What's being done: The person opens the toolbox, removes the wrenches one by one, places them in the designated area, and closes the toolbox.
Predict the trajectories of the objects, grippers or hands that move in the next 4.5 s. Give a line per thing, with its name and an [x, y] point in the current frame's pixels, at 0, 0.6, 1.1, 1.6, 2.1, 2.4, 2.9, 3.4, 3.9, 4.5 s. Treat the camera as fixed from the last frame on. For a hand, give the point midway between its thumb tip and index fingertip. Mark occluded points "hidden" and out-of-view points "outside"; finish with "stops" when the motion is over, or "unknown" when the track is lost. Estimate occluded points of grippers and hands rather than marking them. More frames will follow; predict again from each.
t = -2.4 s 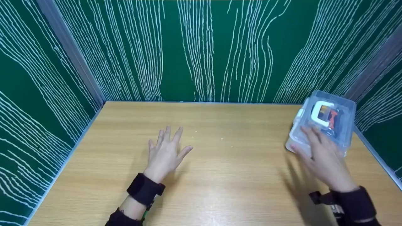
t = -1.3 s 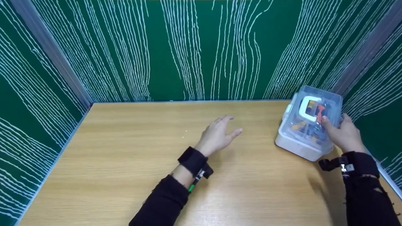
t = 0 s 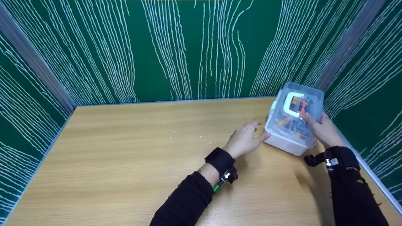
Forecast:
translucent plastic toolbox with white handle: [295, 118] [285, 120] [275, 122] [266, 124] [256, 128] [249, 132] [237, 139] [228, 146] stops
left hand: [274, 127] [277, 123] [272, 122] [263, 124] [250, 124] [239, 120] [220, 111] [211, 111] stops
right hand: [319, 110] [314, 111] [301, 112] [292, 115] [280, 117] [273, 121] [262, 127] [252, 132] [261, 148] [265, 155]

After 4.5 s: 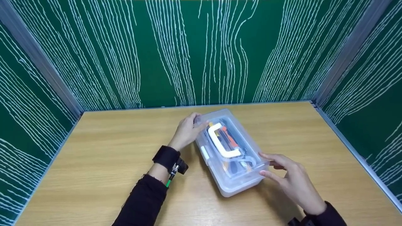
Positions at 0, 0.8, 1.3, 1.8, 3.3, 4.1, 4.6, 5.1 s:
translucent plastic toolbox with white handle: [231, 152] [220, 151] [216, 153] [213, 154] stops
left hand: [213, 118] [196, 128] [190, 135] [186, 142] [191, 124] [185, 133] [180, 131] [181, 130]
right hand: [268, 161] [262, 150] [260, 144] [258, 141] [253, 167] [258, 155] stops

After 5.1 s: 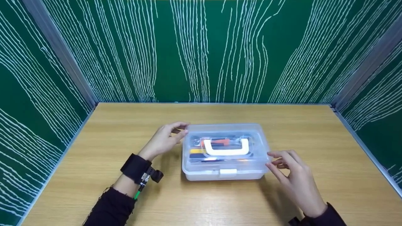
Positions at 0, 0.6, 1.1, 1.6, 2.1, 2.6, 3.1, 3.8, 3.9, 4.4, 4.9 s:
left hand: [197, 127] [196, 134] [196, 142] [198, 150] [199, 154] [199, 146] [202, 150] [207, 164] [209, 166] [219, 169] [220, 168]
right hand: [275, 158] [277, 151] [275, 141] [272, 134] [270, 131] [270, 147] [263, 145] [257, 137] [256, 136] [255, 132] [255, 131]

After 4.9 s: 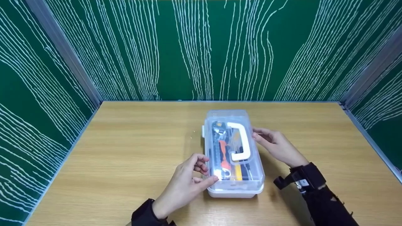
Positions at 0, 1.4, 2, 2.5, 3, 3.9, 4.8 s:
left hand: [222, 168] [220, 133] stops
right hand: [259, 130] [262, 143] [262, 144] [261, 145] [261, 145] [262, 143] [267, 138]

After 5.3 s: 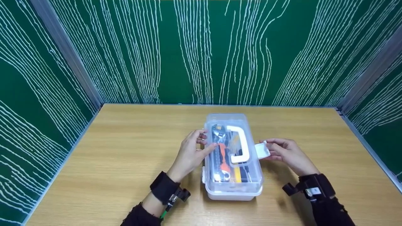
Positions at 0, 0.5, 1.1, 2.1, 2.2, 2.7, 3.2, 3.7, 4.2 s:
right hand: [271, 142] [274, 149] [263, 157] [263, 151] [262, 151] [265, 148] [267, 146] stops

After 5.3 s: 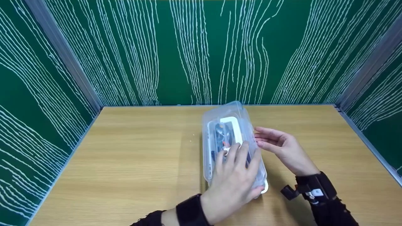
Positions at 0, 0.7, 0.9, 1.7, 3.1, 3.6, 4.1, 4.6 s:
translucent plastic toolbox with white handle: [234, 153] [233, 152] [233, 152] [231, 152] [225, 152] [222, 152] [218, 152] [216, 152]
left hand: [270, 168] [268, 167] [267, 167] [259, 166] [210, 158] [197, 157] [187, 158] [182, 159]
right hand: [264, 134] [263, 140] stops

